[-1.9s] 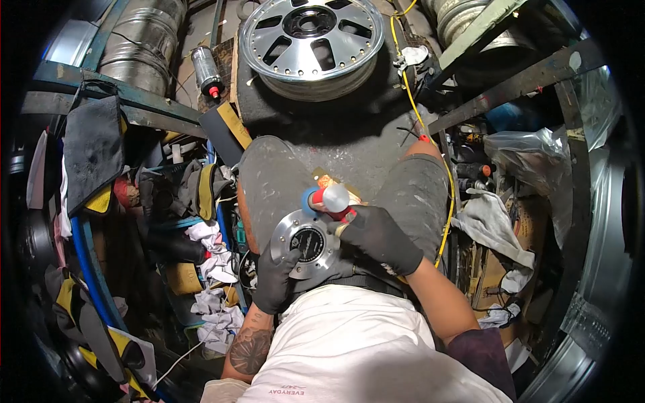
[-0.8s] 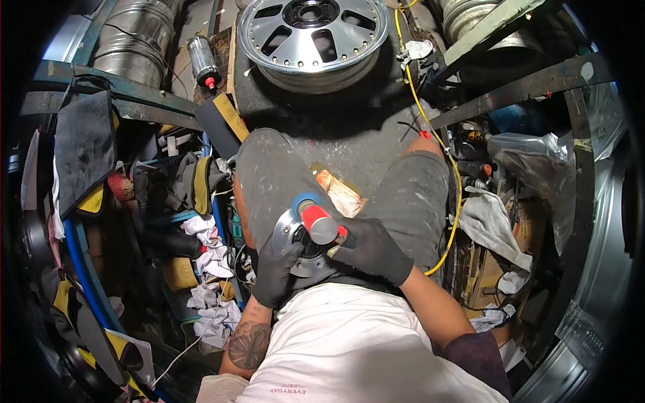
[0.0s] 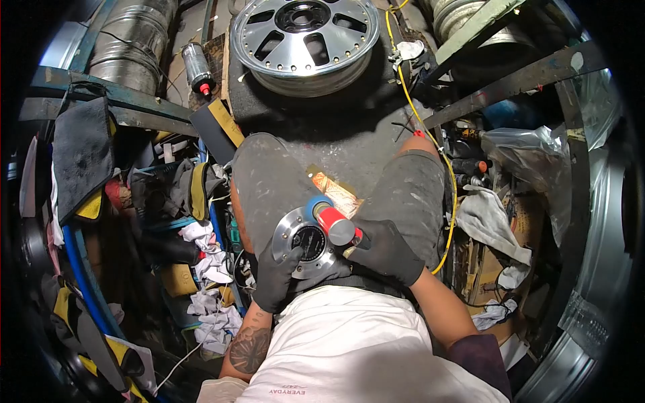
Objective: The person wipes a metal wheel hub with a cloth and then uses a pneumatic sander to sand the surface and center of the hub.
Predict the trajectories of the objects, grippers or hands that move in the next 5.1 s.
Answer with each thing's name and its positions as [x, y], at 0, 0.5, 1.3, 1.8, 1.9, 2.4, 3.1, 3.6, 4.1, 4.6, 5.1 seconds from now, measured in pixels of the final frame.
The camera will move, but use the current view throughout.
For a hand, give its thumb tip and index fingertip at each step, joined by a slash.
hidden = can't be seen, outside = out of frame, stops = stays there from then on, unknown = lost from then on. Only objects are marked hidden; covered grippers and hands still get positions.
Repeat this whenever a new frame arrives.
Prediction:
round silver wheel hub cap: [308, 243] [304, 242] [306, 242] [312, 243] [311, 243] [310, 242] [301, 237] stops
red pneumatic sander with blue pad: [335, 224] [321, 237] [334, 233] [344, 232] [345, 231] [356, 230] [348, 223] [355, 204] [332, 234] [329, 216] [328, 231]
right hand: [343, 253]/[342, 234] [341, 262]/[337, 231] [350, 264]/[344, 233] [359, 257]/[348, 252] [358, 256]/[347, 252] [365, 255]/[355, 248] [357, 256]/[357, 240] [360, 233]/[358, 231] [346, 263]/[352, 248] [338, 247]/[342, 226] [337, 260]/[336, 243]

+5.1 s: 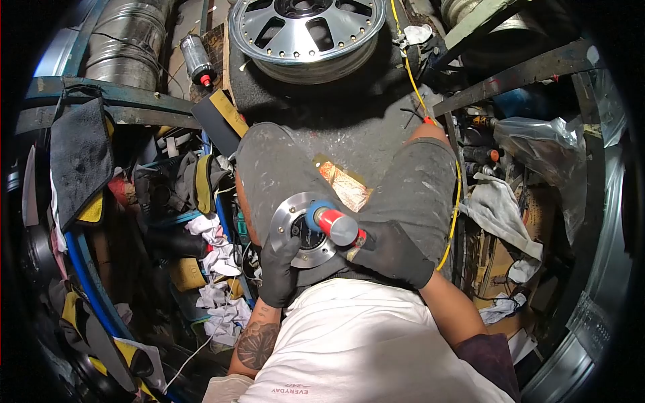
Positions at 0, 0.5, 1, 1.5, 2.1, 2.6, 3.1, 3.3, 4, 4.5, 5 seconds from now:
round silver wheel hub cap: [306, 231] [310, 233] [315, 234] [314, 236] [312, 235] [317, 235] [312, 242] [312, 244] [317, 234] stops
red pneumatic sander with blue pad: [337, 225] [346, 231] [338, 229] [328, 232] [337, 228] [346, 203] [304, 212] [303, 217] [339, 228] [305, 245] [317, 256]
left hand: [297, 239]/[297, 219] [283, 232]/[298, 222] [290, 229]/[303, 224] [291, 232]/[301, 225] [286, 231]/[302, 224] [301, 234]/[306, 220] [311, 248]/[306, 223] [315, 253]/[308, 224] [325, 260]/[314, 218] [329, 270]/[313, 228] [287, 230]/[304, 220]
right hand: [346, 256]/[345, 238] [355, 260]/[360, 248] [350, 259]/[358, 249] [342, 259]/[356, 253] [350, 252]/[353, 245] [353, 232]/[363, 228] [322, 241]/[323, 232] [321, 247]/[326, 241] [353, 254]/[351, 244] [325, 267]/[338, 255] [336, 280]/[348, 268]

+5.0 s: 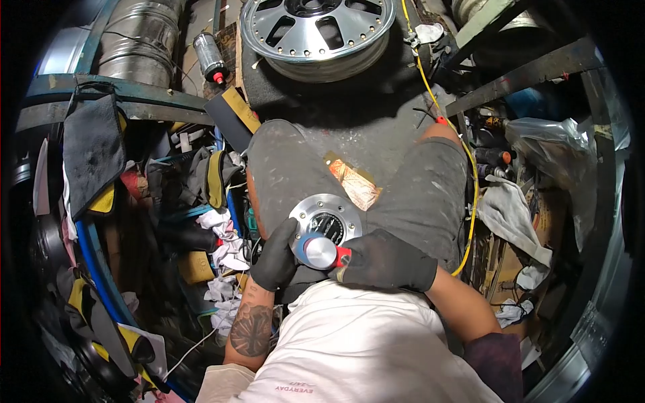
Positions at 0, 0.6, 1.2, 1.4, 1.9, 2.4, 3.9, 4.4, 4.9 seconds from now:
round silver wheel hub cap: [326, 228] [325, 229] [323, 230] [323, 233] [330, 226] [331, 227] [297, 241] stops
red pneumatic sander with blue pad: [321, 252] [331, 244] [311, 218] [312, 211] [314, 256] [312, 255] [363, 179] [408, 158] [468, 194]
left hand: [293, 226]/[311, 217] [293, 219]/[315, 217] [316, 265]/[311, 221] [317, 265]/[313, 222] [282, 220]/[308, 215] [294, 227]/[313, 223] [279, 256]/[286, 249] [325, 254]/[326, 241] [386, 262]/[392, 237]
right hand: [339, 277]/[352, 266] [342, 271]/[355, 261] [326, 248]/[331, 236] [329, 244]/[330, 242] [331, 281]/[349, 267] [331, 280]/[347, 265] [367, 208]/[367, 206] [400, 189]/[387, 187] [432, 220]/[423, 203]

